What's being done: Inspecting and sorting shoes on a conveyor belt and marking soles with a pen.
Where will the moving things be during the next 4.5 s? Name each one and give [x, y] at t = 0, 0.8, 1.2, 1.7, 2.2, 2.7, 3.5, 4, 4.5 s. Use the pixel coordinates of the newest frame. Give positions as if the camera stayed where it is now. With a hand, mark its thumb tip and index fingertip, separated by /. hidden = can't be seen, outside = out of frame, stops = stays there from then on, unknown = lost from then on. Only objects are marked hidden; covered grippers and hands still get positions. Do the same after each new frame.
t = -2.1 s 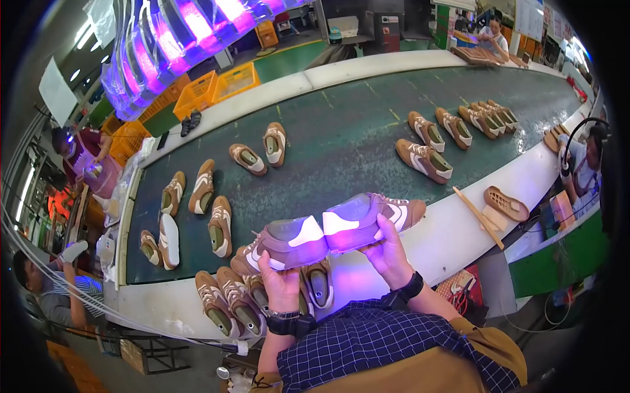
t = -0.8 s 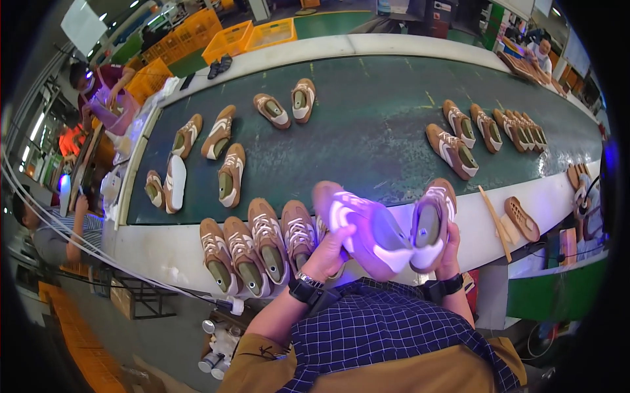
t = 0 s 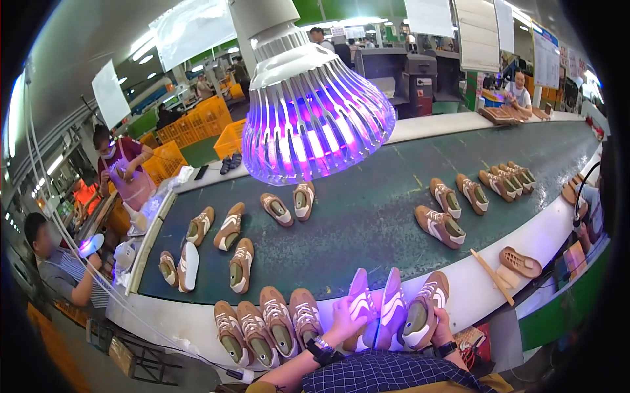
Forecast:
brown sneaker with white stripes: [425, 310] [414, 267] [405, 277] [407, 278] [409, 279] [411, 278] [418, 297] [419, 297] [408, 284]
brown sneaker with white stripes: [358, 308] [325, 286] [320, 292] [324, 291] [325, 292] [319, 295] [367, 300] stops
brown sneaker with white stripes: [306, 318] [306, 318] [306, 318] [306, 318] [306, 318] [306, 318] [306, 318] [343, 323] [345, 316]
left hand: [367, 317]/[352, 299] [316, 289]/[321, 276] [304, 297]/[312, 287] [309, 295]/[316, 287] [313, 297]/[319, 289] [314, 299]/[316, 291] [309, 290]/[303, 289] [340, 329]/[342, 317] [336, 319]/[348, 315]
right hand: [437, 307]/[424, 304] [428, 270]/[415, 260] [412, 277]/[398, 276] [414, 278]/[401, 276] [414, 282]/[401, 278] [411, 285]/[404, 278] [432, 293]/[416, 296] [432, 294]/[415, 296] [420, 286]/[405, 280]

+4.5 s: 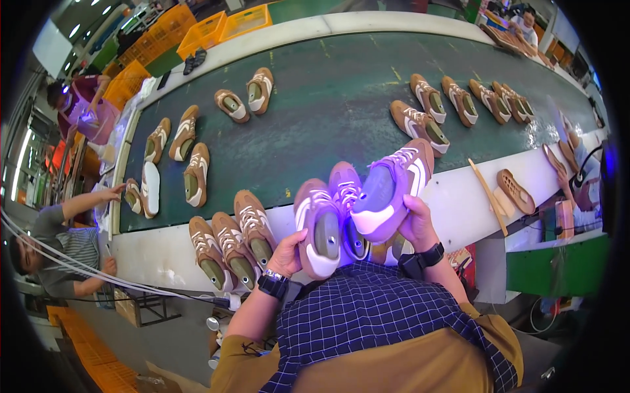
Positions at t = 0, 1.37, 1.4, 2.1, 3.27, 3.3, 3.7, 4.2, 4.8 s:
brown sneaker with white stripes: [389, 250] [389, 250] [389, 250] [389, 250] [389, 250] [389, 250] [389, 250] [389, 250] [389, 206]
brown sneaker with white stripes: [393, 191] [393, 188] [393, 188] [395, 190] [402, 191] [401, 193] [369, 157] [305, 92] [300, 80]
brown sneaker with white stripes: [348, 201] [348, 201] [348, 201] [348, 201] [348, 201] [348, 201] [348, 201] [374, 206] [336, 218]
brown sneaker with white stripes: [318, 228] [309, 203] [309, 203] [312, 203] [311, 206] [308, 203] [237, 145] [238, 157] [238, 157]
left hand: [307, 231]/[321, 225] [296, 212]/[304, 197] [297, 212]/[304, 197] [302, 211]/[309, 197] [302, 208]/[306, 190] [298, 205]/[304, 187] [253, 165]/[254, 168] [381, 230]/[383, 201] [336, 233]/[337, 207]
right hand: [407, 196]/[389, 185] [409, 191]/[394, 186] [410, 192]/[393, 186] [414, 190]/[396, 185] [425, 192]/[407, 183] [428, 192]/[408, 183] [399, 143]/[374, 137] [398, 162]/[409, 149] [357, 212]/[368, 194]

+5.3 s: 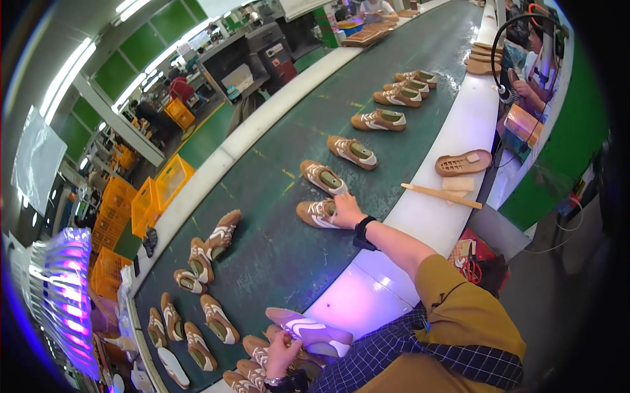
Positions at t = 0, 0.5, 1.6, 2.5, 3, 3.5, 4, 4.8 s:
brown sneaker with white stripes: [310, 331] [318, 311] [333, 323] stops
brown sneaker with white stripes: [323, 213] [325, 242] [293, 320] [305, 330] [304, 326] [303, 321] [290, 313] [295, 309]
brown sneaker with white stripes: [323, 179] [323, 179] [324, 187] [336, 297] [314, 302] [352, 275] [357, 261] [359, 258]
left hand: [299, 341]/[289, 335] [321, 322]/[317, 309] [275, 287]/[285, 279] [291, 343]/[310, 320] unknown
right hand: [329, 215]/[336, 201] [336, 245]/[335, 244] [332, 196]/[339, 190] [376, 308]/[338, 291] [358, 300]/[332, 280] [356, 274]/[337, 274] [357, 261]/[345, 256] unknown

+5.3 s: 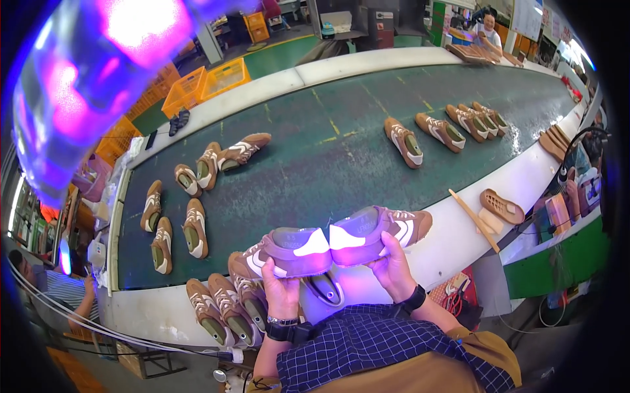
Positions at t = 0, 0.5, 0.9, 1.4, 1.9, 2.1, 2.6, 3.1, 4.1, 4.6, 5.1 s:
brown sneaker with white stripes: [323, 288] [323, 288] [323, 288] [322, 264] [316, 264] [316, 264] [314, 248] [296, 249] [295, 250] [287, 273] [282, 264]
brown sneaker with white stripes: [285, 253] [279, 252] [234, 218] [215, 230] stops
brown sneaker with white stripes: [378, 234] [379, 233] [367, 249] [311, 119] [307, 131] stops
brown sneaker with white stripes: [403, 141] [403, 141] [403, 141] [403, 141] [397, 142] [397, 145] [371, 207] [338, 252] [334, 253] [377, 265] [379, 243]
left hand: [269, 259]/[275, 247] [265, 252]/[271, 242] [233, 231]/[236, 233] [317, 283]/[300, 266] [321, 288]/[316, 283] [319, 288]/[311, 275] [301, 280]/[293, 252] [322, 282]/[337, 252] [363, 244]/[374, 222] [266, 271]/[284, 254] [261, 271]/[267, 255]
right hand: [386, 233]/[374, 223] [387, 233]/[376, 223] [385, 242]/[368, 236] [319, 127]/[314, 136] [400, 146]/[411, 142] [398, 158]/[407, 150] [388, 224]/[377, 210] [377, 284]/[361, 261] [363, 281]/[339, 271] [388, 272]/[371, 264] [388, 242]/[378, 230]

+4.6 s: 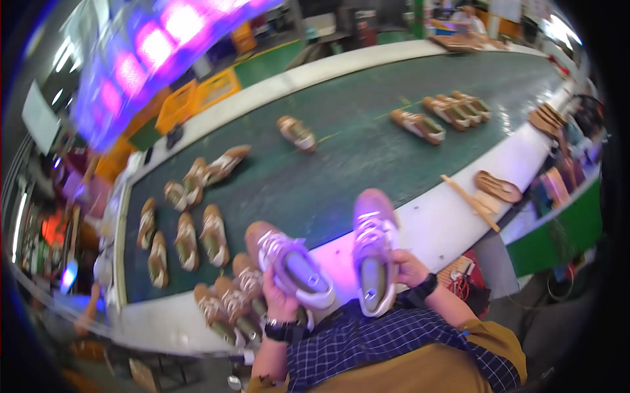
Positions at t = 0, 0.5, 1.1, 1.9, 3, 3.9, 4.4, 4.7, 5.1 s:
brown sneaker with white stripes: [289, 265] [284, 258] [289, 256] [292, 256] [230, 217] [221, 230] stops
brown sneaker with white stripes: [281, 277] [281, 277] [281, 277] [281, 277] [281, 277] [281, 277] [281, 277] [281, 277] [305, 289]
brown sneaker with white stripes: [375, 252] [374, 230] [376, 228] [379, 229] [384, 259] [314, 138] stops
brown sneaker with white stripes: [417, 126] [417, 126] [417, 126] [417, 126] [417, 126] [417, 126] [405, 124] [403, 140] [382, 201]
left hand: [269, 264]/[285, 248] [265, 265]/[270, 250] [272, 262]/[276, 250] [275, 261]/[281, 249] [240, 253]/[247, 251] [304, 264]/[306, 262] [293, 252]/[286, 249] [311, 276]/[293, 264] [326, 311]/[293, 291]
right hand: [386, 256]/[369, 251] [382, 227]/[373, 217] [383, 223]/[374, 216] [385, 224]/[376, 219] [396, 246]/[380, 248] [385, 150]/[387, 146] [410, 143]/[415, 139] [400, 152]/[408, 153] [397, 209]/[386, 203]

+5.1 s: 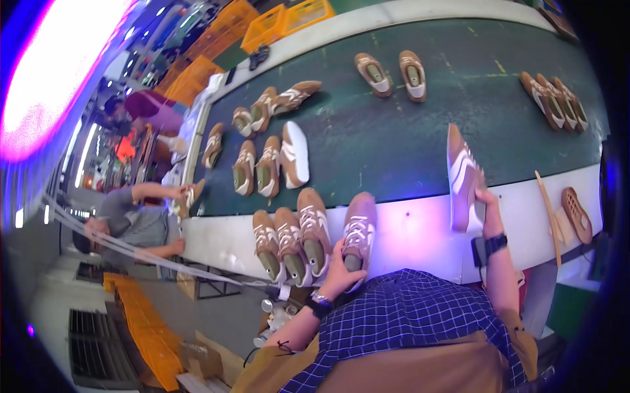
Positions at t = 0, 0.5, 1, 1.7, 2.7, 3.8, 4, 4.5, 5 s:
brown sneaker with white stripes: [357, 239] [363, 225] [356, 219] [363, 219] [363, 213] [360, 214] [368, 228] [298, 150] [292, 171]
brown sneaker with white stripes: [464, 180] [422, 234] [419, 222] [425, 226] [457, 218] [456, 212] [442, 231] [444, 236] [418, 81]
left hand: [365, 272]/[342, 239] [348, 264]/[355, 238] [327, 260]/[340, 217] [350, 235]/[361, 215] [353, 217]/[358, 204] [356, 220]/[359, 207] [358, 225]/[367, 215] [297, 186]/[293, 181] [288, 239]/[282, 231]
right hand: [478, 193]/[468, 180] [440, 255]/[426, 218] [448, 255]/[437, 210] [440, 221]/[424, 208] [469, 211]/[462, 193] [466, 207]/[457, 200] [460, 218]/[446, 208] [466, 223]/[442, 224] [432, 64]/[421, 72]

